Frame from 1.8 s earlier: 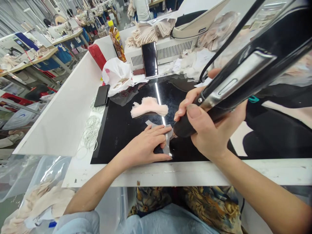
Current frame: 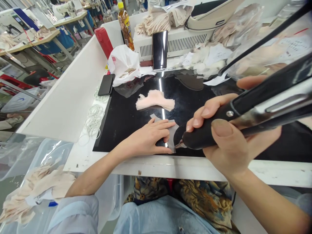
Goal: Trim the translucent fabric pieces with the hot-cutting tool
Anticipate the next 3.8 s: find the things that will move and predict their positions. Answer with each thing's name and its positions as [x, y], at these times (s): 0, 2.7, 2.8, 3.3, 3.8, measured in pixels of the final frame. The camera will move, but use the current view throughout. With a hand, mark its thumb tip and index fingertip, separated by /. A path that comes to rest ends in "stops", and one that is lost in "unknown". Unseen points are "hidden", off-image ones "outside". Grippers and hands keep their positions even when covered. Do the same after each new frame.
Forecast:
black corded hot-cutting tool: [253, 110] hidden [259, 113] [264, 105] hidden
translucent fabric piece: [171, 133] [179, 139] [179, 139] [181, 136] [181, 135]
left hand: [172, 153]/[163, 145] [176, 147]/[184, 143] [175, 147]/[184, 142] [173, 146]/[184, 142] [173, 151]/[185, 146]

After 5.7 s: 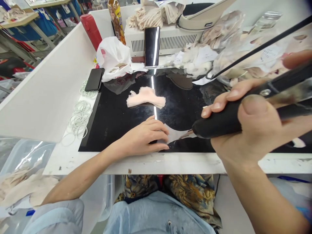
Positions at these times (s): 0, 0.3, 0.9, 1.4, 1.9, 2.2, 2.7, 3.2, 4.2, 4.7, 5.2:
black corded hot-cutting tool: hidden [267, 95] [289, 83] [297, 81] outside outside outside outside outside stops
translucent fabric piece: [172, 135] [174, 133] [174, 134] [175, 134] [177, 134] [176, 134] [178, 134] [177, 134] [159, 129] [146, 97] [146, 95]
left hand: [169, 147]/[168, 144] [170, 147]/[177, 140] [167, 147]/[177, 143] [167, 147]/[176, 143] [167, 147]/[175, 143] [167, 147]/[174, 143] [166, 147]/[174, 143] [166, 147]/[173, 143] [158, 121]/[153, 124] [143, 97]/[139, 90] [142, 95]/[139, 97]

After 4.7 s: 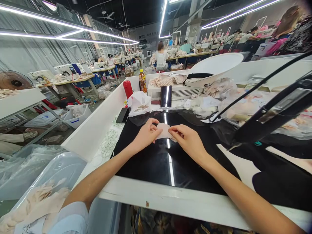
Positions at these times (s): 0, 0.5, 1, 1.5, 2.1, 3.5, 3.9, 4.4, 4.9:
translucent fabric piece: hidden hidden hidden hidden [247, 167] [307, 148] [267, 184] [208, 174] [189, 169]
left hand: [162, 131]/[159, 125] [160, 128]/[158, 130] [175, 139]/[171, 139] [228, 185]/[225, 183] [235, 189]/[235, 182] [241, 189]/[240, 184] [246, 174]/[240, 174] [208, 165]/[201, 166] [186, 157]/[182, 159]
right hand: [171, 132]/[169, 133] [167, 131]/[165, 131] [232, 181]/[225, 177] [250, 184]/[245, 185] [257, 181]/[254, 185] outside [309, 170]/[285, 175] [234, 172]/[226, 165] [212, 174]/[205, 167]

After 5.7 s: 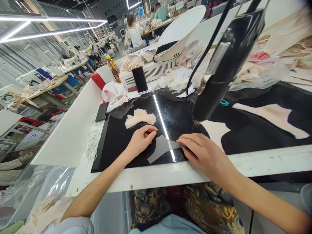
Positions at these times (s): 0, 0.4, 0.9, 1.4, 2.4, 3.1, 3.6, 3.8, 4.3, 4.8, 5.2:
translucent fabric piece: [162, 146] [170, 145] [170, 142] [171, 142] [170, 142] [170, 143] [170, 144] [151, 150] stops
translucent fabric piece: hidden hidden [245, 106] [244, 106] [242, 106] [304, 98] [266, 122] [194, 143] [163, 146] [164, 144] [165, 142]
left hand: [157, 133]/[158, 132] [162, 140]/[164, 139] [162, 141]/[165, 139] [162, 141]/[165, 140] [162, 142]/[164, 141] [161, 142]/[164, 140] [163, 143]/[167, 142] [166, 147]/[170, 145] [163, 142]/[164, 145] [157, 135]/[155, 143] [153, 131]/[151, 141]
right hand: [185, 147]/[177, 143] [203, 143]/[197, 140] [245, 113]/[249, 106] unknown

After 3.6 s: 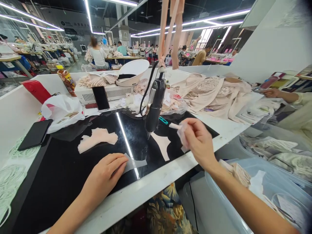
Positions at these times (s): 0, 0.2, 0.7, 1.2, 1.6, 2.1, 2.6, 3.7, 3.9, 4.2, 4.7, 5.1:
translucent fabric piece: [131, 164] [110, 177] [110, 177] [110, 177] [110, 177] [110, 177] [110, 177] hidden hidden hidden hidden hidden
translucent fabric piece: [183, 136] [150, 159] [125, 168] [126, 165] [126, 163] [125, 164] [123, 168] [127, 165] stops
left hand: [125, 165]/[128, 162] [128, 168]/[131, 165] [124, 163]/[125, 166] [118, 157]/[116, 167] [114, 153]/[111, 165] [111, 151]/[108, 161] [108, 157]/[109, 163] [124, 162]/[123, 169] [123, 162]/[122, 167] [122, 165]/[119, 163] [123, 167]/[120, 172] [123, 167]/[120, 173]
right hand: [185, 125]/[183, 126] [148, 151]/[147, 153] [125, 162]/[127, 164] [134, 161]/[135, 162] [143, 162]/[149, 170] unknown

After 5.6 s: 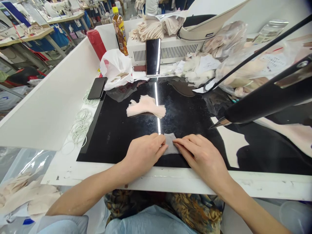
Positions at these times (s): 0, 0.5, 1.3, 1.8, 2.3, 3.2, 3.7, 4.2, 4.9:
black corded hot-cutting tool: [268, 96] [268, 96] [268, 96] [268, 96] [287, 85] [264, 80] [265, 75] [252, 80] [244, 77]
translucent fabric piece: [171, 144] [170, 144] [173, 143] [178, 146] [183, 152] stops
left hand: [165, 145]/[159, 148] [165, 144]/[159, 146] [174, 152]/[173, 145] [176, 154]/[172, 146] [180, 160]/[173, 150] stops
right hand: [178, 145]/[174, 142] [178, 146]/[174, 142] [178, 145]/[174, 143] [192, 145]/[187, 138] [288, 78]/outside [211, 101]/[224, 91] [208, 98]/[221, 81] [201, 97]/[209, 83] [188, 103]/[204, 87]

